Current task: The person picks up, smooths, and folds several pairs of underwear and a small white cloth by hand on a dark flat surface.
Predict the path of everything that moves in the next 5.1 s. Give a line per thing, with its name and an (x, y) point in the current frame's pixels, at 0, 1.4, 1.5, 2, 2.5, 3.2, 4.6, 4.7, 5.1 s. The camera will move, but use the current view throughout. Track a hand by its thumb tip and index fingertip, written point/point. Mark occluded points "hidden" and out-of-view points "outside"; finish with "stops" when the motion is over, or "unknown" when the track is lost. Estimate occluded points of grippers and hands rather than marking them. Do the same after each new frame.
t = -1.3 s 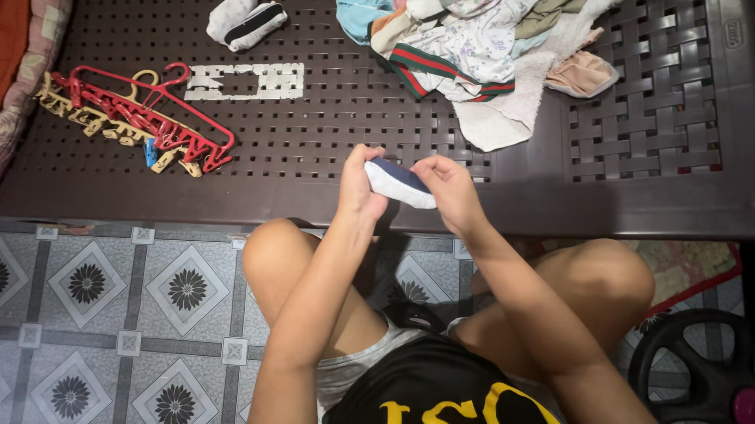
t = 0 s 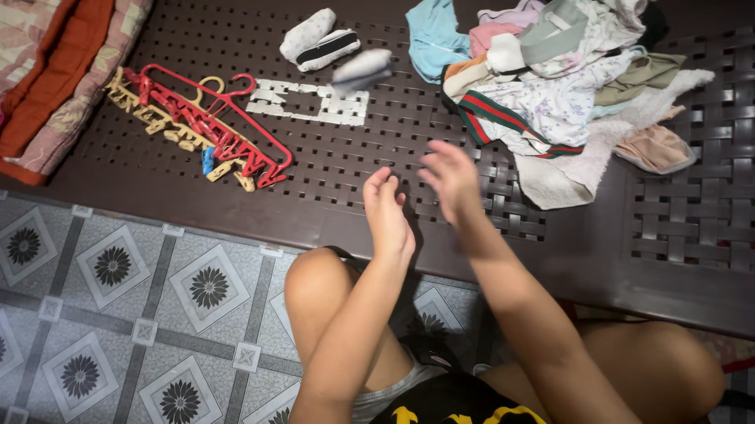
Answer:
white underwear with red and green waistband: (531, 108) (508, 217) (500, 240) (526, 296) (488, 215) (504, 192) (489, 250) (499, 261) (495, 220)
left hand: (390, 179)/(386, 170) (497, 216)/(497, 218) (497, 212)/(499, 218) (441, 244)/(470, 220) (487, 217)/(481, 174) (395, 201)/(416, 147) (413, 268)/(429, 195) (410, 271)/(428, 198) (391, 194)/(417, 165)
right hand: (431, 159)/(433, 145) (507, 235)/(507, 196) (506, 239)/(501, 203) (616, 218)/(576, 199) (478, 263)/(478, 229) (559, 211)/(580, 172) (570, 242)/(547, 223) (556, 267)/(533, 227) (602, 213)/(605, 193)

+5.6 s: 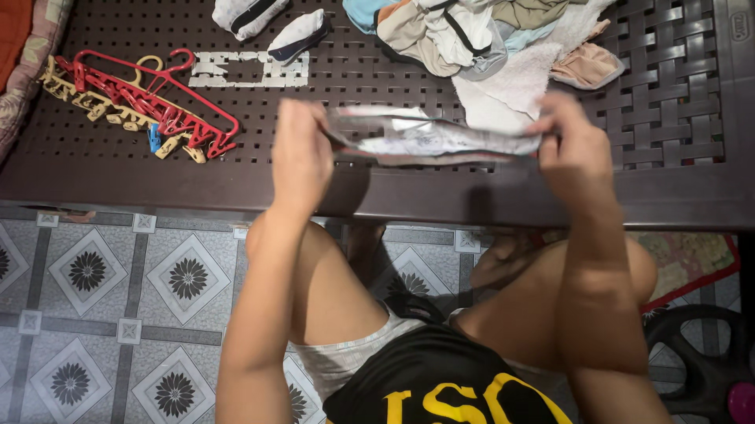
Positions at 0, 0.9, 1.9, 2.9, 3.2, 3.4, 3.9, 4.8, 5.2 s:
white underwear with red and green waistband: (434, 138) (420, 182) (447, 185) (432, 207) (427, 213) (411, 195) (431, 145) (432, 177) (430, 171)
left hand: (314, 131)/(319, 117) (435, 274)/(425, 262) (443, 164)/(435, 109) (443, 159)/(435, 129) (437, 180)/(440, 161) (404, 137)/(405, 128) (299, 115)/(290, 108) (348, 139)/(349, 130) (357, 125)/(349, 107)
right hand: (554, 137)/(545, 108) (462, 185)/(465, 153) (488, 137)/(480, 130) (454, 171)/(449, 164) (434, 187)/(439, 181) (431, 205)/(428, 200) (549, 143)/(549, 139) (524, 143)/(518, 126) (515, 122)/(521, 103)

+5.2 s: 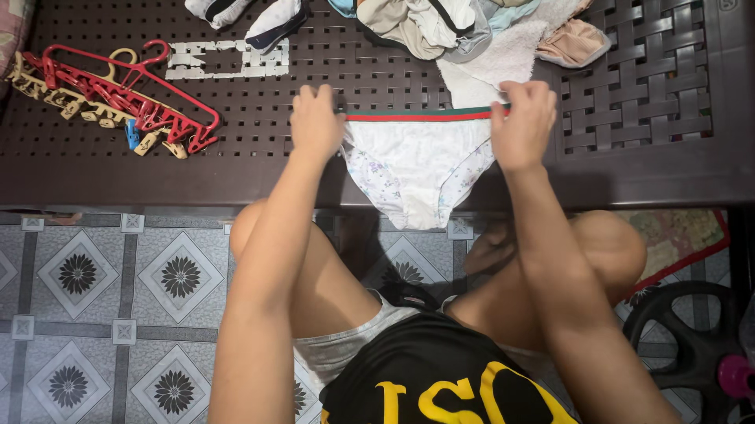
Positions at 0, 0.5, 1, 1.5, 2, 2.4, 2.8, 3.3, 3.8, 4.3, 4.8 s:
left hand: (341, 117)/(331, 99) (366, 157)/(344, 135) (372, 127)/(370, 115) (399, 133)/(402, 116) (398, 133)/(403, 120) (402, 138)/(401, 119) (396, 125)/(399, 114) (377, 135)/(381, 126) (373, 135)/(369, 119) (396, 140)/(397, 123) (383, 134)/(388, 129)
right hand: (501, 108)/(506, 89) (458, 152)/(476, 144) (466, 119)/(473, 118) (439, 127)/(443, 117) (451, 118)/(460, 109) (435, 139)/(433, 118) (441, 122)/(433, 114) (450, 147)/(455, 136) (480, 141)/(483, 135) (441, 142)/(441, 126) (441, 143)/(445, 134)

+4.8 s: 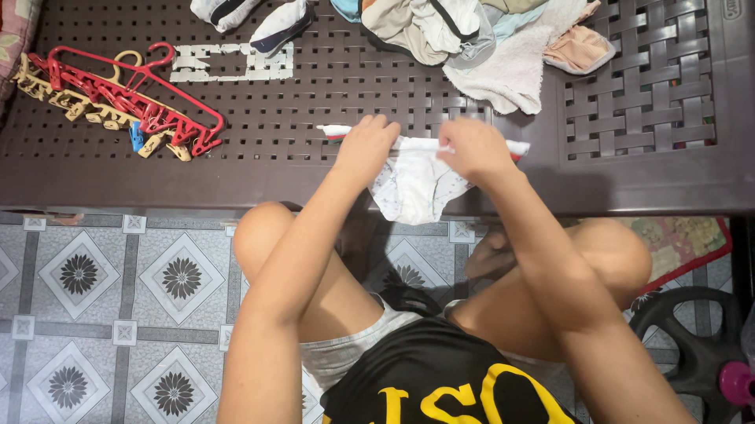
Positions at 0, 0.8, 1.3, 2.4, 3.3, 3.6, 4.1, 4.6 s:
white underwear with red and green waistband: (416, 174) (418, 174) (420, 174) (419, 164) (418, 180) (420, 178) (425, 185) (441, 179)
left hand: (386, 142)/(391, 137) (360, 153)/(355, 132) (369, 127)/(378, 119) (400, 154)/(399, 139) (398, 180)/(396, 165) (408, 178)/(412, 160) (421, 189)/(415, 177) (421, 184)/(420, 164)
right hand: (444, 151)/(448, 142) (472, 167)/(487, 145) (474, 158)/(496, 145) (439, 160)/(449, 148) (428, 184)/(438, 172) (428, 179)/(431, 159) (430, 196)/(436, 181) (470, 185)/(475, 168)

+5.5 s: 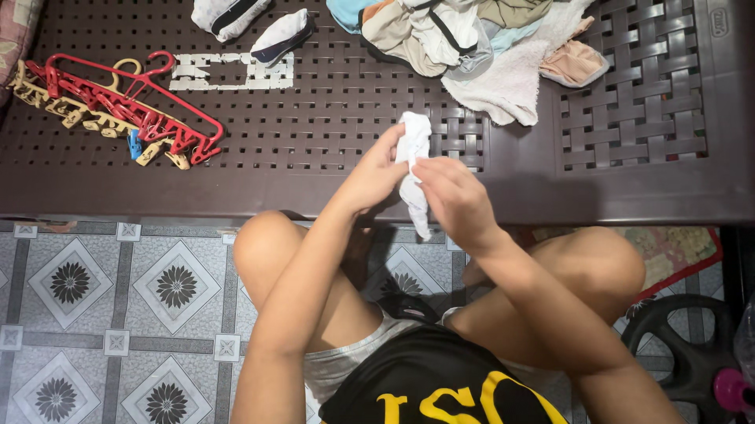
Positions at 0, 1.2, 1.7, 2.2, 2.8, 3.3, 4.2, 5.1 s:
white underwear with red and green waistband: (413, 165) (433, 159) (415, 158) (421, 153) (430, 158) (432, 166) (427, 148) (427, 157)
left hand: (414, 164)/(418, 128) (425, 183)/(425, 133) (408, 152)/(416, 141) (424, 165)/(414, 154) (423, 156)/(425, 157) (423, 160)/(422, 139) (389, 137)/(398, 129) (386, 145)/(399, 137)
right hand: (424, 183)/(417, 168) (446, 150)/(456, 145) (435, 160)/(427, 154) (433, 160)/(428, 162) (442, 160)/(432, 155) (439, 167)/(435, 141) (451, 150)/(441, 132) (462, 163)/(469, 137)

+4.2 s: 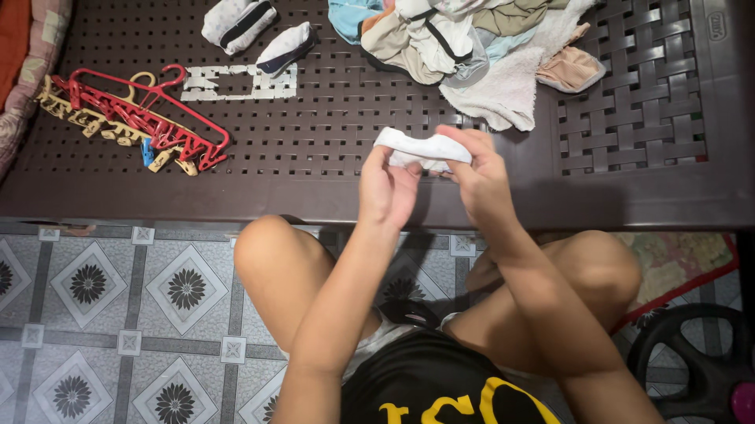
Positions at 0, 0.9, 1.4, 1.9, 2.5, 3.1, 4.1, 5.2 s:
white underwear with red and green waistband: (422, 150) (421, 159) (419, 162) (413, 162) (429, 162) (401, 162) (438, 163) (411, 158)
left hand: (385, 139)/(394, 131) (381, 147)/(394, 139) (390, 150)/(397, 140) (376, 142)/(387, 141) (378, 149)/(403, 147) (363, 146)/(365, 134) (393, 156)/(417, 151) (379, 138)/(363, 135)
right hand: (445, 151)/(436, 134) (456, 164)/(463, 138) (438, 182)/(435, 154) (450, 155)/(442, 134) (466, 159)/(470, 123) (428, 172)/(429, 151) (472, 142)/(482, 126) (454, 158)/(443, 141)

